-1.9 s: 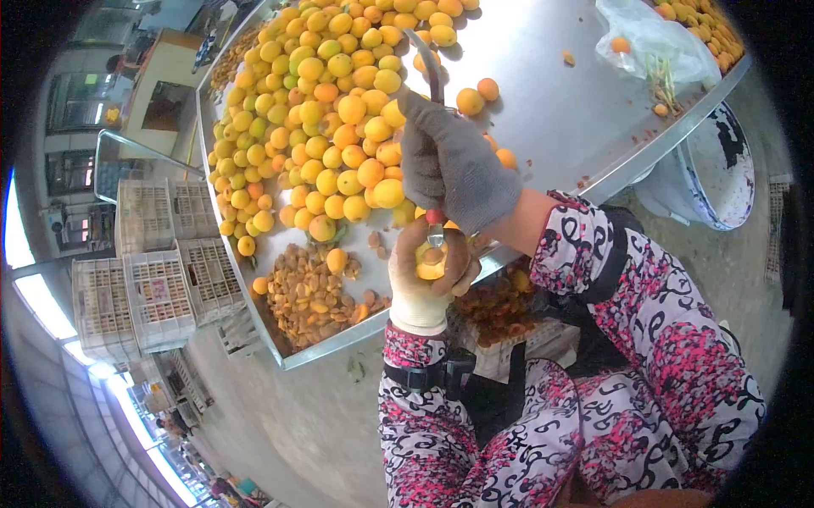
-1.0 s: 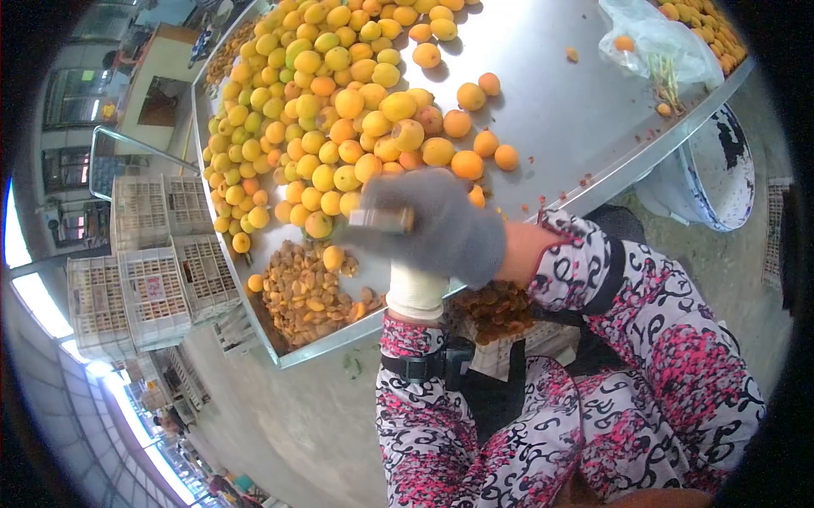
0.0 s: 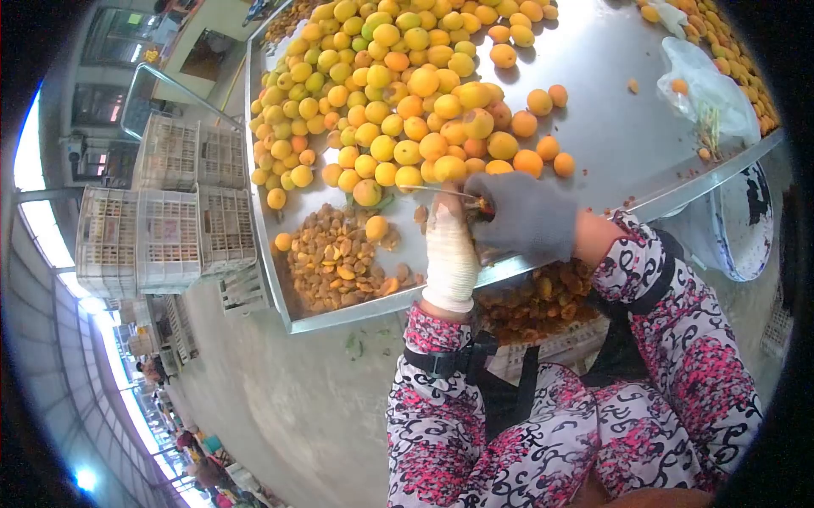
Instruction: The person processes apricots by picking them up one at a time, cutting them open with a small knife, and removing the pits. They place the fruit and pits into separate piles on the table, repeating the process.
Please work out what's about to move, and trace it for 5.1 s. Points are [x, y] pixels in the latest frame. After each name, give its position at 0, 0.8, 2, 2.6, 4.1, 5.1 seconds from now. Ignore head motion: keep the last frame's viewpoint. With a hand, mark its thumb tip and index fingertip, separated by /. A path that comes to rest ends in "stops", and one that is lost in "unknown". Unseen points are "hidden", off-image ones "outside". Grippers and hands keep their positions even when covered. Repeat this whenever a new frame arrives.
curved knife with red handle: [468, 198] [488, 139] [489, 171] [479, 181] [467, 199] [491, 150]
yellow-orange apricot: [376, 229] [378, 227] [442, 207] [426, 197] [424, 180] [443, 204]
left hand: [478, 229]/[457, 172] [391, 228]/[370, 207] [461, 217]/[444, 181] [399, 203]/[420, 169] [404, 187]/[434, 166] [448, 204]/[422, 171]
right hand: [474, 227]/[478, 203] [487, 163]/[481, 165] [484, 187]/[483, 186] [471, 203]/[475, 200] [459, 221]/[467, 209] [467, 170]/[467, 192]

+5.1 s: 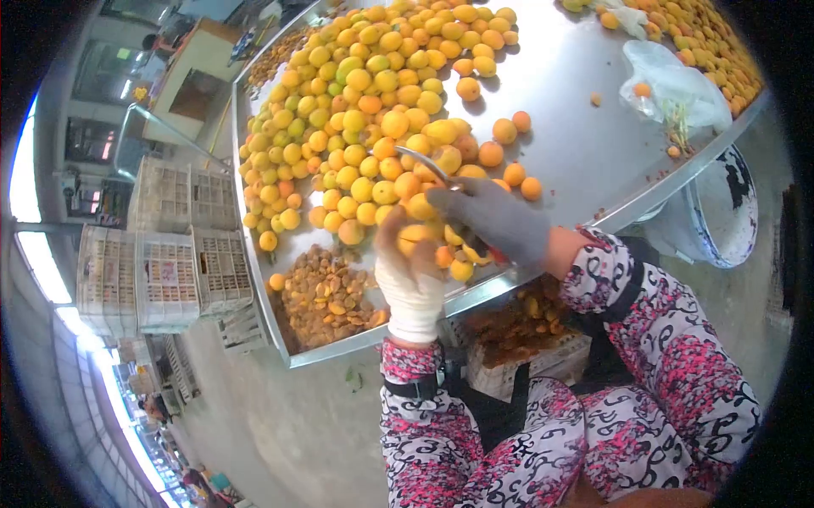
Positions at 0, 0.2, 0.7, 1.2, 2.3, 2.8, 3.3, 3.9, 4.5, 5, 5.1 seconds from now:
curved knife with red handle: [452, 188] [454, 186] [451, 178] [439, 206] [461, 205] [441, 220] [502, 124] [498, 146] [451, 184] [457, 194] [461, 187]
yellow-orange apricot: [415, 240] [446, 234] hidden hidden [439, 244] [444, 264] [453, 242] [468, 242] [439, 235] [413, 251] [443, 275]
left hand: [418, 240]/[392, 212] [461, 237]/[426, 201] [457, 222]/[435, 202] [446, 226]/[440, 210] [408, 247]/[389, 221] [417, 239]/[447, 222] [429, 225]/[453, 215] [490, 247]/[459, 208] [409, 216]/[417, 204] [418, 253]/[406, 226] [457, 287]/[468, 267]
right hand: [429, 209]/[434, 227] [429, 209]/[432, 217] [431, 195]/[443, 201] [428, 214]/[444, 208] [450, 230]/[445, 242] [441, 253]/[438, 245] [468, 129]/[462, 155] [450, 147]/[459, 164] [422, 193]/[434, 187] [448, 215]/[460, 195] [447, 207]/[463, 191]

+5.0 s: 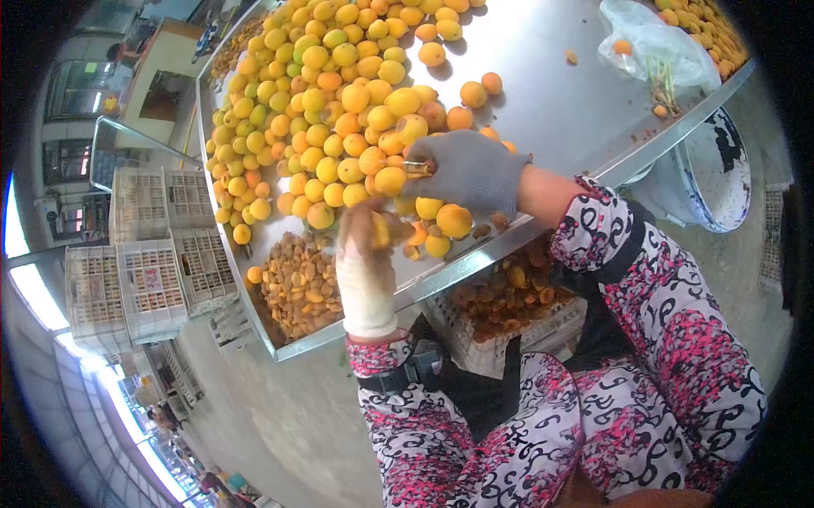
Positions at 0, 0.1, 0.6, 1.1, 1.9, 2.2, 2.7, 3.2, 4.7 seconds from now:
curved knife with red handle: [421, 165] [425, 157] [423, 161] [409, 175] [409, 192] [408, 199] [406, 194] [400, 220] [408, 195]
yellow-orange apricot: [378, 231] [411, 256] hidden hidden hidden hidden hidden hidden hidden
small orange apricot: [416, 234] [416, 233] [417, 229] [395, 216] [396, 227] [391, 227] [354, 220] [355, 217] [403, 214]
left hand: [383, 233]/[368, 205] [428, 268]/[438, 245] [413, 250]/[404, 218] [412, 228]/[386, 189] [397, 246]/[394, 208] [397, 236]/[393, 215] [366, 229]/[349, 196] [355, 228]/[359, 195] [408, 232]/[404, 201]
right hand: [412, 189]/[425, 166] [410, 181]/[428, 161] [409, 182]/[424, 162] [396, 213]/[404, 197] [395, 225]/[401, 209] [394, 218]/[407, 209] [395, 217]/[416, 200] [389, 236]/[412, 225] [407, 220]/[418, 200]

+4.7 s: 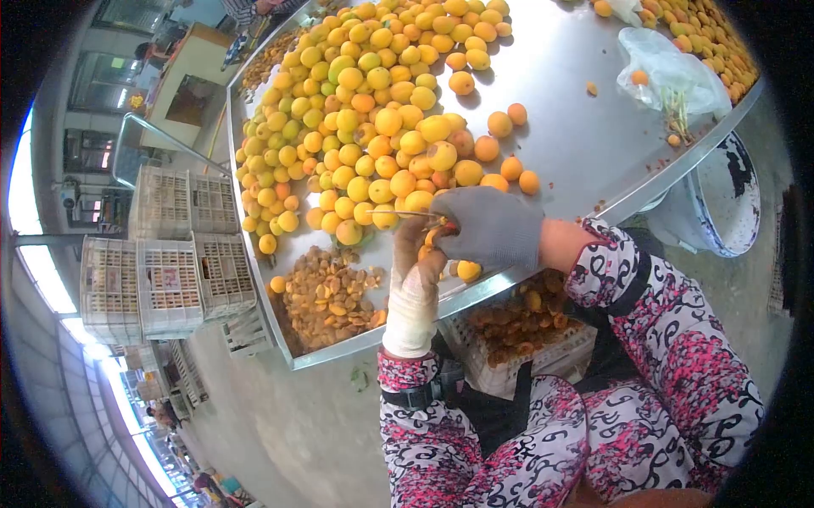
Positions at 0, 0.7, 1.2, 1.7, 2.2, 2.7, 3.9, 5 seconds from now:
curved knife with red handle: [439, 218] [447, 226] [484, 118] [485, 138] [469, 139] [487, 130] [445, 238] [453, 180]
small orange apricot: [435, 236] [409, 248] [473, 237] [469, 244] [467, 240] [470, 245] hidden hidden
left hand: [438, 253]/[436, 224] [377, 237]/[407, 219] [475, 236]/[473, 216] [455, 235]/[473, 223] [469, 250]/[451, 207] [496, 252]/[475, 225] [463, 234]/[427, 207] [405, 263]/[402, 245]
right hand: [438, 242]/[448, 224] [428, 262]/[444, 256] [443, 116]/[454, 144] [466, 109]/[486, 153] [423, 147]/[433, 157] [463, 113]/[483, 157] [448, 255]/[454, 240] [440, 203]/[457, 193]

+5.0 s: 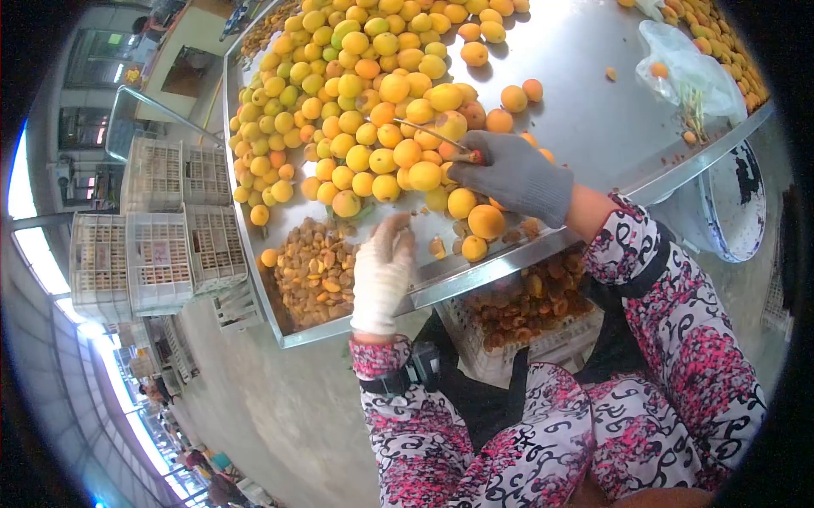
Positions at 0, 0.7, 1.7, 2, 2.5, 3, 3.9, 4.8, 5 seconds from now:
curved knife with red handle: [466, 151] [462, 159] [458, 163] [459, 176] [458, 154] [449, 189] [451, 186] [438, 227] [441, 206]
yellow apricot: [385, 188] [387, 186] [429, 205] [423, 204] [417, 219] [427, 230] [412, 231] [395, 223] [400, 203]
left hand: [407, 238]/[404, 219] [394, 216]/[376, 183] [447, 220]/[413, 187] [443, 217]/[410, 174] [433, 240]/[410, 191] [439, 244]/[424, 205] [434, 239]/[417, 209] [390, 240]/[399, 189] [393, 218]/[401, 178]
right hand: [451, 174]/[468, 165] [449, 181]/[468, 172] [436, 180]/[451, 201] [444, 176]/[442, 207] [453, 171]/[463, 191] [442, 203]/[456, 207] [447, 193]/[469, 190] [430, 250]/[442, 236] [427, 224]/[443, 213]

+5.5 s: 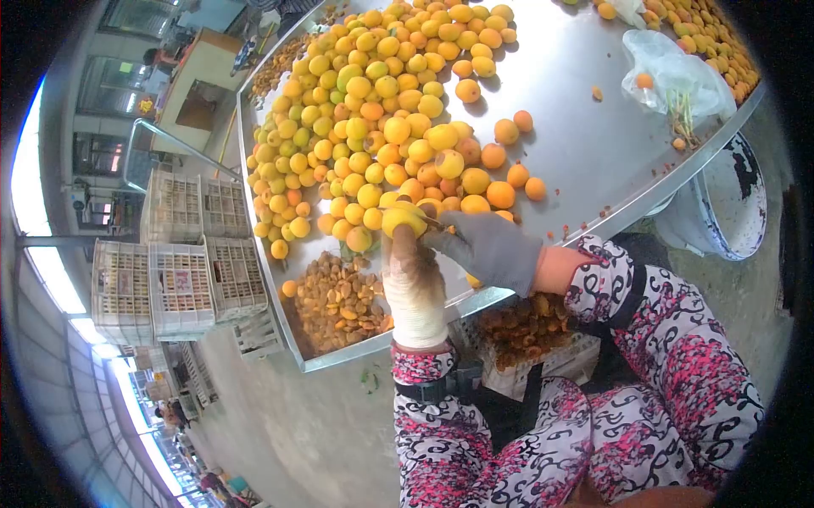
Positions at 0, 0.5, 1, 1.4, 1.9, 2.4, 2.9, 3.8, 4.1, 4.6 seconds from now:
curved knife with red handle: [440, 226] [436, 242] [442, 225] [440, 231] [437, 242] [435, 248] [463, 209] [447, 226] [455, 212] [462, 329]
yellow apricot: [404, 222] [405, 236] [409, 233] [399, 225] [411, 233] [413, 237] [452, 243] [438, 248] [434, 250] [410, 249]
left hand: [393, 230]/[403, 204] [376, 233]/[408, 212] [403, 234]/[410, 214] [379, 231]/[392, 205] [408, 236]/[395, 212] [391, 236]/[411, 219] [466, 246]/[435, 215] [419, 229]/[422, 206] [398, 246]/[431, 232] [380, 239]/[420, 218]
right hand: [429, 242]/[441, 235] [424, 258]/[434, 246] [433, 254]/[440, 240] [429, 246]/[441, 239] [429, 252]/[442, 242] [427, 265]/[429, 261] [436, 228]/[444, 239] [425, 238]/[444, 223] [431, 243]/[440, 224] [457, 354]/[458, 322]

